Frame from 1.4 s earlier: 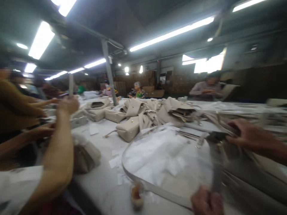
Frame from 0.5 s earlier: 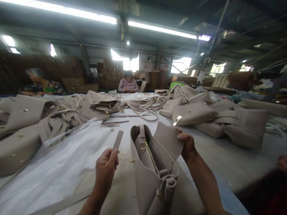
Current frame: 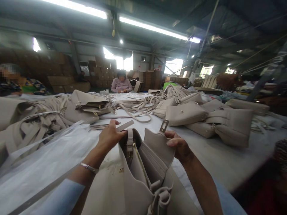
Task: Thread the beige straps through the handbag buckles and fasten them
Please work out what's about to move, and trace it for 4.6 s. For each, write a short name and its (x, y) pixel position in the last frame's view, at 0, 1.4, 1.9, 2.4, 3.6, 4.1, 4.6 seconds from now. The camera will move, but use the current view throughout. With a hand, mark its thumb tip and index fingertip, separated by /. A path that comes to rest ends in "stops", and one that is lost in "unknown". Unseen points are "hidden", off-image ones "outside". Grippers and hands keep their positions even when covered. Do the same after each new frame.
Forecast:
beige handbag: (144, 173) outside (130, 210) outside outside outside outside
long beige strap: (43, 194) outside outside outside outside outside outside
left hand: (126, 132)/(119, 127) (103, 170)/(104, 179) (100, 178)/(105, 185) (101, 180)/(104, 183) (107, 179)/(103, 185) (104, 177)/(104, 184) (108, 176)/(109, 183)
right hand: (169, 145)/(158, 136) (126, 174)/(115, 166) (120, 178)/(113, 167) (104, 167)/(107, 173) (117, 179)/(118, 172) (115, 175)/(116, 170) (116, 172)/(118, 172)

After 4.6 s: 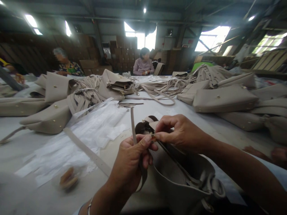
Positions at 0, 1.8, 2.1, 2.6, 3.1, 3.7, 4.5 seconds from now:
beige handbag: (179, 173) (157, 146) (159, 156) (160, 158) (169, 162) (169, 165) (166, 164)
long beige strap: (107, 170) (89, 162) (140, 143) (129, 155) (145, 175) (140, 179) (139, 180)
left hand: (152, 135)/(152, 141) (139, 142)/(131, 150) (142, 143)/(140, 141) (176, 128)/(161, 130) (187, 132)/(170, 131) (181, 137)/(166, 137) (180, 142)/(169, 141)
right hand: (157, 135)/(158, 136) (176, 137)/(176, 133) (179, 149)/(180, 142) (181, 153)/(183, 137) (183, 149)/(182, 138) (181, 149)/(182, 139) (172, 148)/(174, 140)

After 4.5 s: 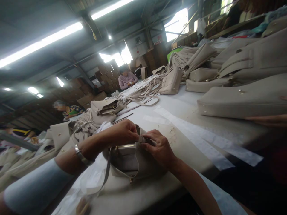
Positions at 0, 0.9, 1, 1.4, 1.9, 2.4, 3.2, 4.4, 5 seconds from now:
beige handbag: (135, 159) (137, 159) (134, 161) (132, 163) (135, 165) (130, 160) (129, 160) (133, 162) (135, 159)
long beige strap: (105, 179) (113, 178) (111, 176) (112, 171) (110, 180) (106, 179) (112, 177) (119, 168) (140, 155)
left hand: (140, 137)/(134, 140) (142, 140)/(135, 142) (141, 140)/(135, 142) (140, 143)/(134, 144) (142, 142)/(137, 147) (147, 135)/(139, 151) (143, 146)/(139, 152) (139, 152)/(130, 158) (142, 158)/(136, 161)
right hand: (141, 144)/(141, 137) (146, 144)/(143, 141) (145, 146)/(143, 141) (143, 149)/(144, 144) (145, 143)/(147, 143) (144, 142)/(147, 145) (146, 146)/(147, 148) (153, 161)/(162, 157) (146, 159)/(150, 160)

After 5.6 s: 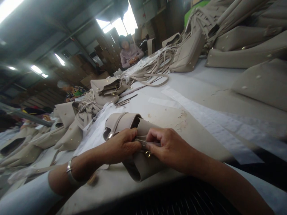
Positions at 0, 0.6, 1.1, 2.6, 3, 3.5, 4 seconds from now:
beige handbag: (137, 148) (136, 149) (136, 148) (140, 146) (141, 145) (140, 141) (130, 155)
long beige strap: (141, 143) (140, 144) (143, 144) (145, 140) (144, 140) (145, 136) (99, 149)
left hand: (139, 145)/(137, 146) (142, 147)/(137, 149) (145, 149)/(143, 148) (149, 142)/(143, 144) (145, 141)/(143, 142) (147, 139)/(140, 140) (126, 149)/(130, 143)
right hand: (147, 145)/(150, 147) (144, 145)/(148, 148) (148, 146)/(150, 142) (150, 141)/(154, 138) (150, 140)/(152, 138) (149, 136)/(152, 130) (138, 138)/(136, 125)

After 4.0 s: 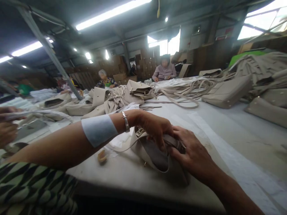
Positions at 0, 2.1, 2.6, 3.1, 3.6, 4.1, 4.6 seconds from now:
beige handbag: (161, 156) hidden (153, 149) (156, 152) (159, 155) stops
long beige strap: (139, 139) hidden (170, 160) (165, 147) (160, 134) (154, 136) (154, 127)
white paper sleeve: (229, 152) (229, 152) (229, 152) (245, 163) (223, 133) (227, 150) (231, 152)
right hand: (169, 146)/(170, 134) (89, 164)/(94, 155) (155, 185)/(167, 202) outside (256, 164)/(268, 177) outside outside

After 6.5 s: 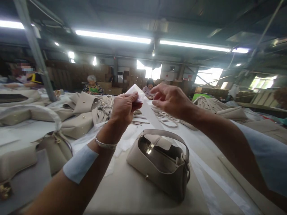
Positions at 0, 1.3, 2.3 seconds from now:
long beige strap: (164, 133) (152, 175) outside
white paper sleeve: (146, 106) (111, 105) (131, 141)
left hand: (139, 92)/(137, 96) (107, 101)/(107, 99) (129, 140)/(127, 147)
right hand: (153, 104)/(151, 98) (150, 127)/(149, 130) (157, 194)/(153, 198)

